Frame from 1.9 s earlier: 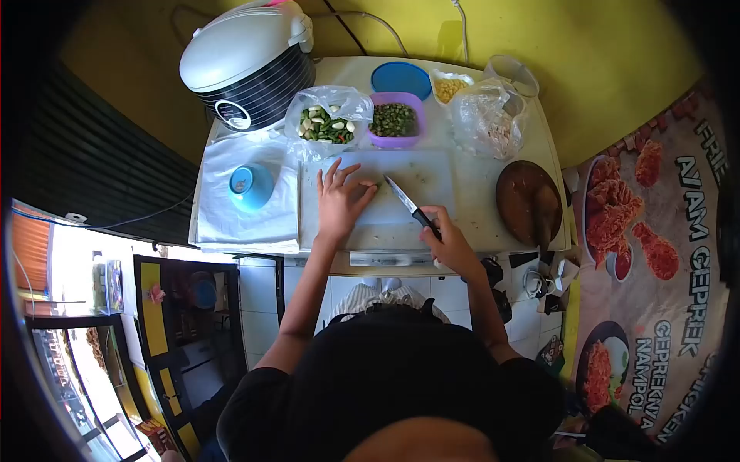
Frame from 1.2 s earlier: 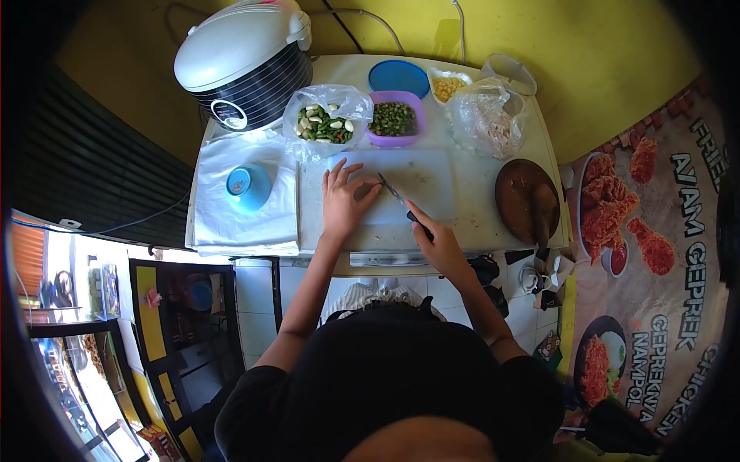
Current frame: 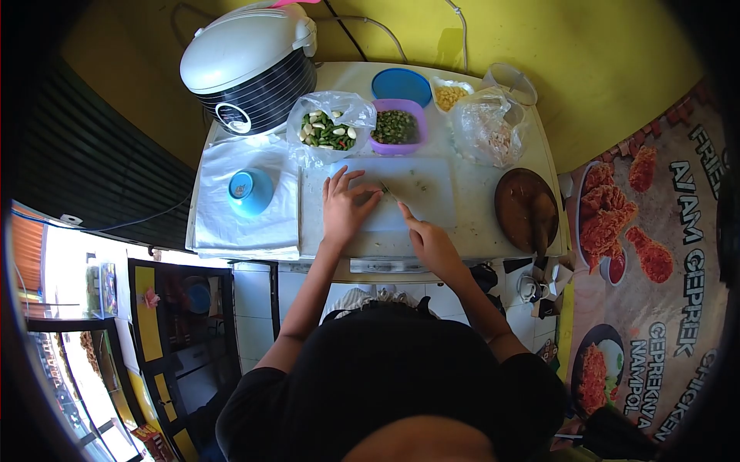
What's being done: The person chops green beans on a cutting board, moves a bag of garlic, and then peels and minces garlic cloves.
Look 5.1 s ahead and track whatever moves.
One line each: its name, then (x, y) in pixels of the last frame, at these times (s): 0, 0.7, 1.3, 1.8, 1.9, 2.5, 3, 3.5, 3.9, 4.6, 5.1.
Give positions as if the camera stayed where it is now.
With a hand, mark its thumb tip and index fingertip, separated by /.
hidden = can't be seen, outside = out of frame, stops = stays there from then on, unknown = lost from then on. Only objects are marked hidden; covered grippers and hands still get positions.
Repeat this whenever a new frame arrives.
black-handled knife: (400, 204) (401, 210) (402, 211) (401, 209) (399, 207) (396, 209) (393, 208) (429, 203) (475, 215) (466, 229) (408, 138)
left hand: (378, 196)/(374, 191) (377, 196)/(373, 191) (377, 195)/(372, 192) (377, 196)/(373, 192) (376, 196)/(373, 191) (375, 196)/(371, 191) (375, 196)/(371, 192) (373, 192)/(370, 187) (407, 186)/(402, 179) (405, 159)/(409, 141) (310, 126)/(276, 90)
right hand: (411, 231)/(402, 202) (411, 239)/(404, 209) (412, 241)/(404, 209) (409, 237)/(398, 208) (410, 236)/(400, 204) (407, 236)/(400, 208) (403, 241)/(397, 209) (432, 225)/(432, 195) (469, 233)/(477, 210) (462, 247)/(469, 224) (411, 159)/(410, 132)

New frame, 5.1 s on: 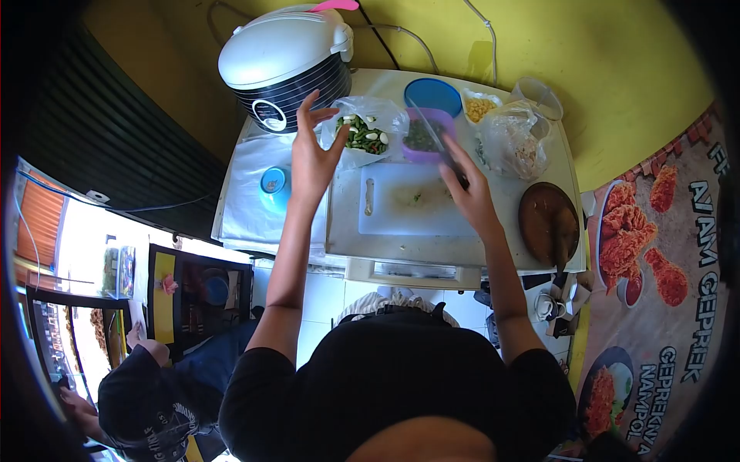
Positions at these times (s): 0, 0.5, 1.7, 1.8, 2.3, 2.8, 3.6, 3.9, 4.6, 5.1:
black-handled knife: (439, 146) (369, 91) (553, 112) (570, 114) (583, 119) (566, 127) (488, 177) (456, 187) (473, 202) (463, 206)
plastic bag of garlic peels: (512, 142) (512, 142) (516, 142) (519, 145) (537, 149) (538, 151) (545, 150) stops
white tray of yellow pieces: (480, 107) (480, 107) (480, 107) (480, 107) (484, 110) (482, 134) (479, 147) stops
white garlic clove: hidden hidden hidden hidden hidden hidden hidden hidden (371, 158) (397, 202)
left hand: (347, 128)/(316, 91) (367, 154)/(324, 102) (438, 149)/(443, 135) (454, 135)/(457, 122) (470, 128)/(474, 125) (462, 151)/(471, 148) (355, 151)/(341, 128) (363, 143)/(361, 135) (368, 164)/(368, 156) (393, 208)/(395, 198)
right hand: (442, 166)/(441, 140) (371, 100)/(376, 107) (542, 134)/(550, 131) (554, 129)/(560, 128) (571, 136)/(578, 135) (553, 152)/(566, 146) (479, 201)/(482, 197) (456, 208)/(453, 205) (477, 213)/(475, 197) (469, 220)/(467, 201)

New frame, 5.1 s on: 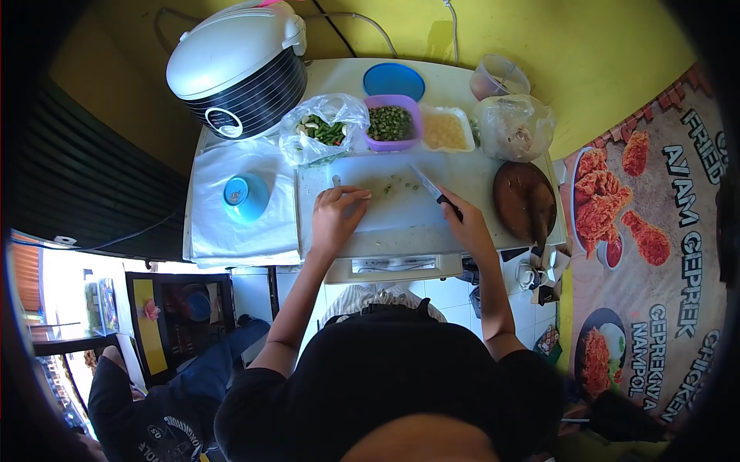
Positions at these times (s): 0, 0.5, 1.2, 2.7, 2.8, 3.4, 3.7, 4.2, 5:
black-handled knife: (436, 193) (424, 208) (412, 208) (426, 141) (426, 141) (444, 166) (440, 175) (419, 205) (404, 206)
green bean pieces: (386, 189) (386, 189) (391, 182) (389, 116) (389, 117) hidden hidden hidden hidden
white garlic clove: (367, 196) (364, 203) (364, 203) (364, 203) (364, 203) (364, 203) (364, 203) (373, 195) (385, 185)
left hand: (363, 204)/(364, 193) (374, 203)/(374, 185) (392, 192)/(392, 173) (382, 130)/(389, 114) (383, 130)/(389, 114) (390, 164)/(391, 151) (394, 121)/(398, 106) (372, 202)/(371, 194) (382, 190)/(377, 181)
right hand: (443, 207)/(440, 187) (427, 227)/(427, 203) (415, 224)/(413, 201) (427, 154)/(424, 131) (428, 156)/(425, 133) (445, 182)/(444, 158) (440, 190)/(438, 167) (425, 223)/(419, 201) (409, 226)/(407, 196)

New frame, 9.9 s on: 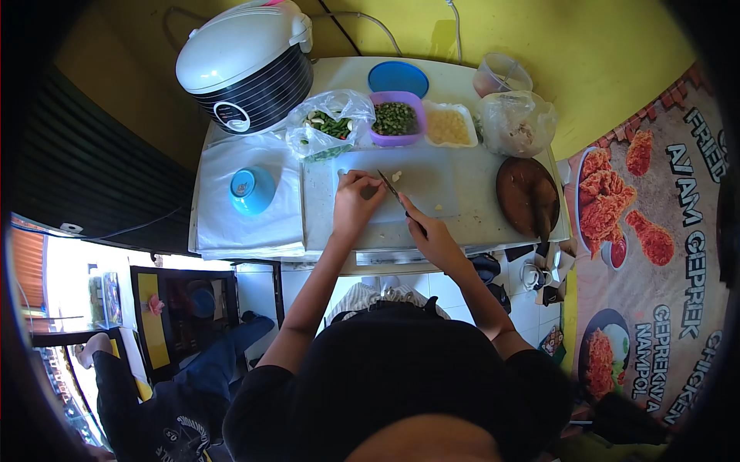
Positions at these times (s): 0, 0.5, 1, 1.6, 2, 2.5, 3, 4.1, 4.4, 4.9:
black-handled knife: (401, 201) (401, 198) (407, 206) (404, 200) (403, 196) (401, 196) (407, 203) (409, 208) (417, 203) (413, 185)
right hand: (407, 224)/(402, 192) (408, 226)/(401, 192) (414, 226)/(405, 196) (413, 222)/(404, 192) (415, 223)/(403, 192) (415, 222)/(402, 192) (413, 222)/(406, 192) (413, 227)/(410, 198) (421, 221)/(418, 191) (408, 208)/(406, 195)

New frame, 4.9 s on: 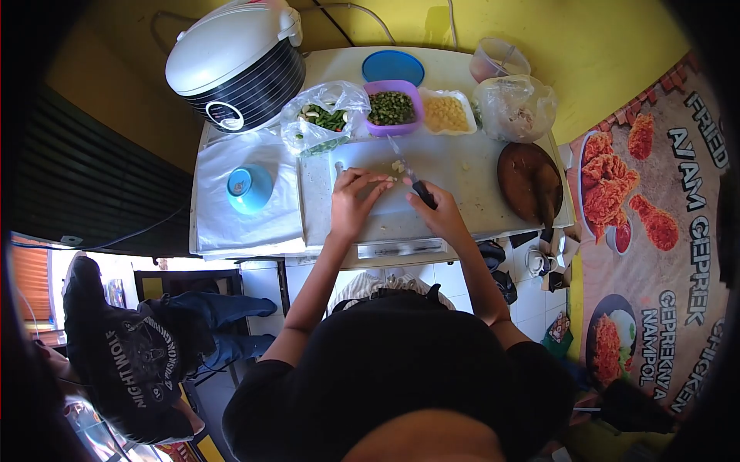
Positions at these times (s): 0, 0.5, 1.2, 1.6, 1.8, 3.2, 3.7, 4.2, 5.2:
black-handled knife: (412, 174) (409, 158) (410, 165) (402, 165) (401, 164) (540, 83) (507, 107) (414, 200) (415, 202)
right hand: (407, 198)/(405, 185) (397, 184)/(399, 180) (398, 187)/(399, 184) (395, 184)/(399, 178) (395, 184)/(398, 181) (532, 103)/(530, 111) (505, 118)/(501, 109) (423, 217)/(414, 191) (426, 221)/(417, 193)

